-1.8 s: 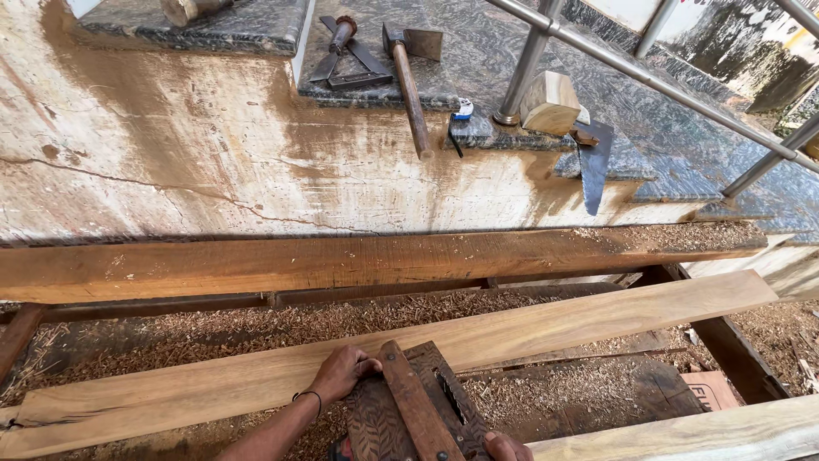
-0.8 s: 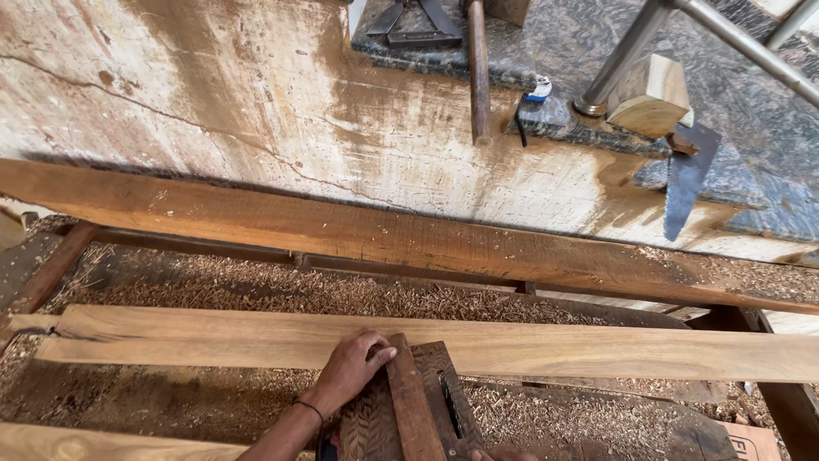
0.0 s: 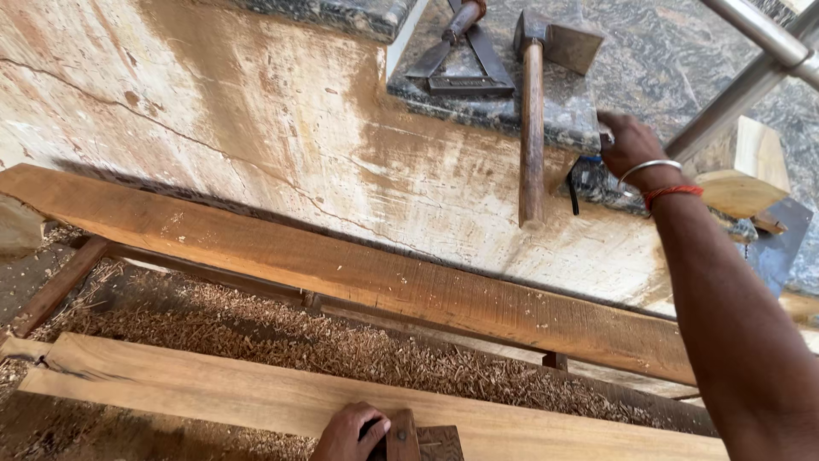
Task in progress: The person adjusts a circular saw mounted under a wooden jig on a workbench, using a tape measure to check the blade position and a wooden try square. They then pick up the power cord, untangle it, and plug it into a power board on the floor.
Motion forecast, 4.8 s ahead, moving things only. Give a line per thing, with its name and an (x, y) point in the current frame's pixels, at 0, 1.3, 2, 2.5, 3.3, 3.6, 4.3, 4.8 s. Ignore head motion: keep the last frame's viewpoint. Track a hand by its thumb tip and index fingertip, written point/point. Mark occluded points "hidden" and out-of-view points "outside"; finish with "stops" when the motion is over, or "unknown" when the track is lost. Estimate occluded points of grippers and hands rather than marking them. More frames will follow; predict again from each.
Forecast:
circular saw with patterned wooden jig plate: (416, 442) outside outside outside outside outside outside outside
white and blue tape measure: (604, 145) (398, 436) (378, 453) (371, 451) (363, 408) (377, 404) (396, 398) (389, 407)
notched dark wooden stick: hidden hidden hidden hidden outside (545, 454) (496, 382) (490, 387)
left hand: (388, 420)/(381, 418) (395, 428)/(411, 435) (385, 436)/(391, 456) (382, 434)/outside (363, 403)/(359, 425) (377, 394)/(366, 414) (394, 389)/(387, 412) (390, 393)/(381, 415)
right hand: (591, 145)/(599, 126) (499, 451)/(495, 431) unknown

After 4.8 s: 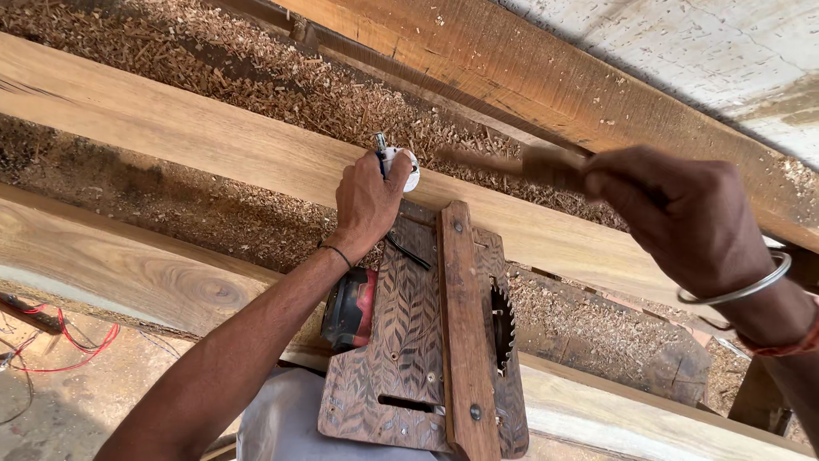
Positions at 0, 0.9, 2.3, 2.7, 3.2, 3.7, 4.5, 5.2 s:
white and blue tape measure: (402, 169) (383, 160) (394, 165) (397, 164) (401, 165) (392, 158) (399, 275) (401, 365)
notched dark wooden stick: (544, 168) (698, 103) (492, 94) (486, 196) (509, 103) (576, 186) (580, 414) (454, 428)
left hand: (409, 154)/(393, 175) (368, 140)/(392, 158) (382, 144)/(403, 170) (388, 143)/(408, 169) (390, 143)/(409, 170) (389, 144)/(400, 163) (408, 286)/(415, 245) (413, 389)/(417, 337)
right hand: (585, 201)/(580, 197) outside/(793, 122) (508, 144)/(485, 121) (520, 163)/(495, 143) (536, 139)/(518, 116) (576, 219)/(581, 178) (545, 437)/(532, 419) outside

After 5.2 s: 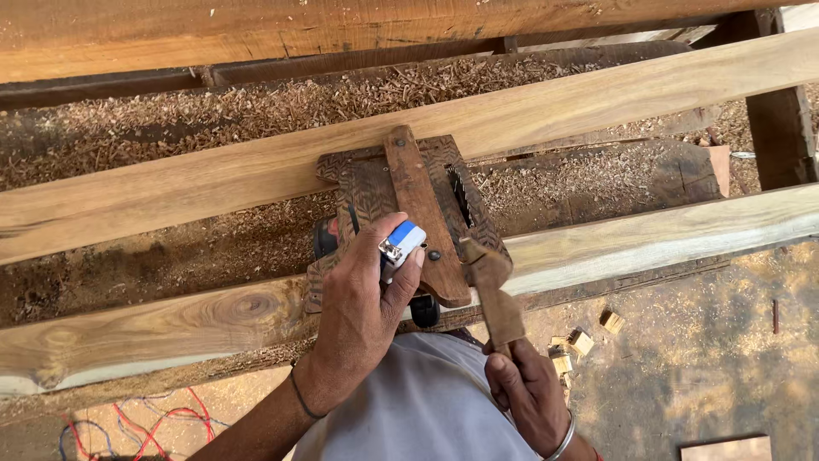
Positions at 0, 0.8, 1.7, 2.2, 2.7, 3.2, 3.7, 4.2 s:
white and blue tape measure: (402, 243) (378, 240) (356, 207) (365, 224) (363, 224) (366, 221) stops
notched dark wooden stick: (496, 301) (547, 221) (524, 126) stops
left hand: (419, 254)/(403, 218) (398, 229)/(378, 195) (377, 186)/(368, 187) (389, 193)/(382, 202) (388, 194)/(380, 199) (393, 194)/(381, 198) stops
right hand: (490, 357)/(484, 364) (544, 253)/(561, 246) (547, 120)/(539, 120) (490, 176)/(491, 181) (492, 179)/(488, 183) (496, 175)/(489, 182) stops

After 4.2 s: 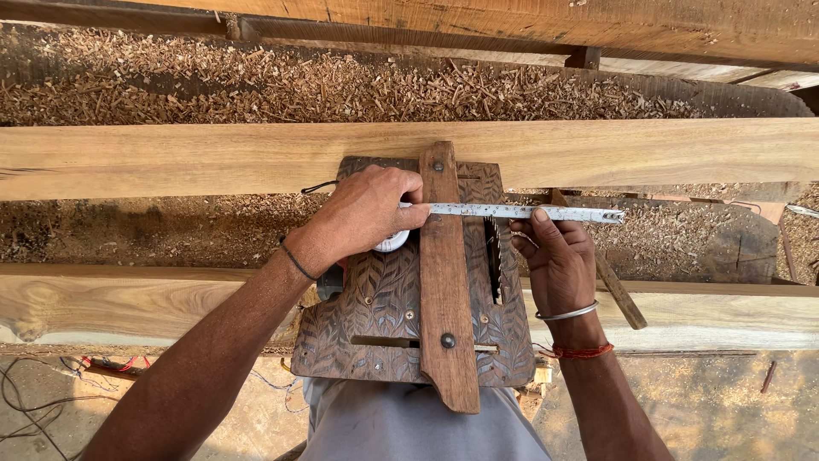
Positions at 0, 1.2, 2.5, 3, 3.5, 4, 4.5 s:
right hand: (544, 216)/(534, 218) (583, 196)/(570, 198) (544, 208)/(533, 209) stops

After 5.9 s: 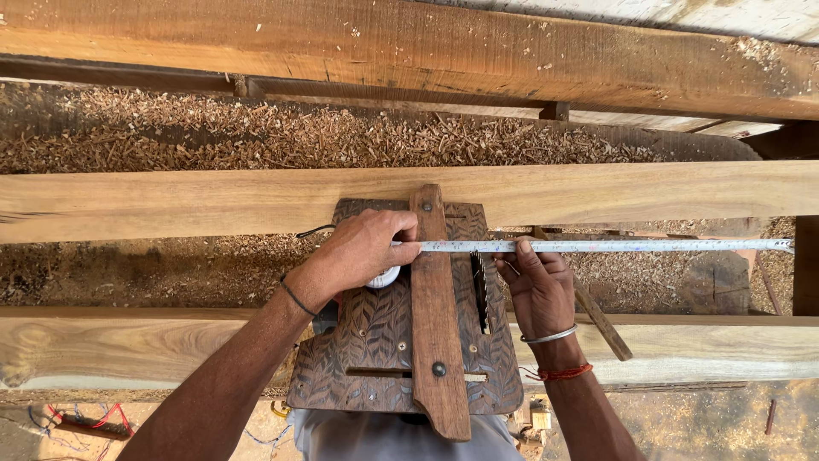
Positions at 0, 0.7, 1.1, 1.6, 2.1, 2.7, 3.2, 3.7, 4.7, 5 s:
white and blue tape measure: (381, 273) (381, 272) (381, 273) (382, 273) (382, 274) (382, 269) (383, 268) (390, 265) (406, 279) (408, 286)
notched dark wooden stick: (590, 307) (590, 307) (590, 307) (590, 307) (590, 307) (590, 307) (590, 307) (598, 320) (400, 121) (382, 130)
left hand: (417, 252)/(402, 250) (416, 252)/(401, 250) (418, 253)/(399, 252) (418, 252)/(401, 251) (419, 252)/(401, 251) (418, 250)/(401, 249) (422, 249)/(404, 247) (425, 246)/(407, 245) (436, 257)/(417, 252) (439, 262)/(419, 259)
right hand: (528, 247)/(514, 245) (528, 245)/(515, 244) (529, 247)/(516, 247) (529, 248)/(517, 246) (529, 248)/(517, 248) (532, 248)/(520, 245) (576, 299)/(586, 283) (659, 338)/(651, 330) (541, 99)/(529, 89) (508, 90)/(472, 82)

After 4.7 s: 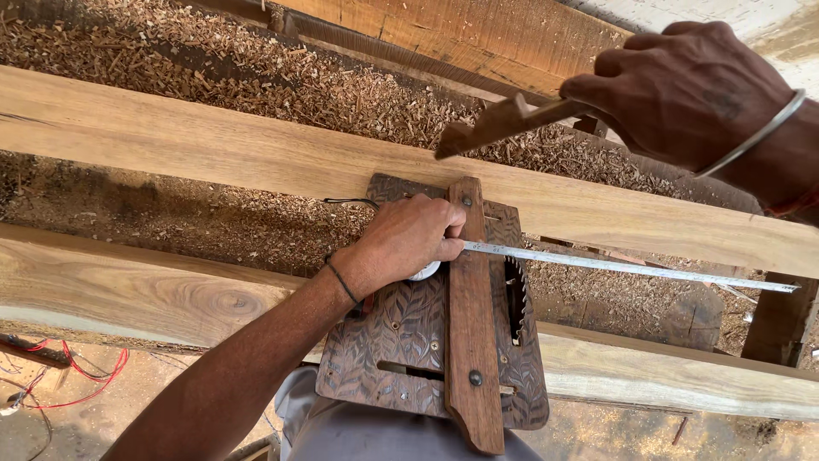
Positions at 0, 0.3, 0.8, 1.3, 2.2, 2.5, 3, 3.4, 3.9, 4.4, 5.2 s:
white and blue tape measure: (424, 268) (425, 275) (424, 275) (419, 272) (394, 250) stops
notched dark wooden stick: (518, 118) (493, 123) (462, 94) (526, 128) (800, 406) outside outside outside outside outside outside
left hand: (459, 251)/(440, 243) (461, 257)/(441, 250) (460, 256)/(441, 250) (455, 256)/(437, 252) (438, 242)/(422, 236) (436, 242)/(419, 235) (432, 243)/(411, 237) (433, 244)/(414, 238) (435, 242)/(414, 237) (439, 242)/(418, 235) (442, 242)/(420, 237)
right hand: (607, 114)/(594, 99) (579, 97)/(542, 79) (565, 109)/(532, 73) (577, 111)/(563, 90) (551, 328)/(556, 336) (584, 282)/(590, 290) (582, 277)/(589, 285) (582, 280)/(591, 286) stops

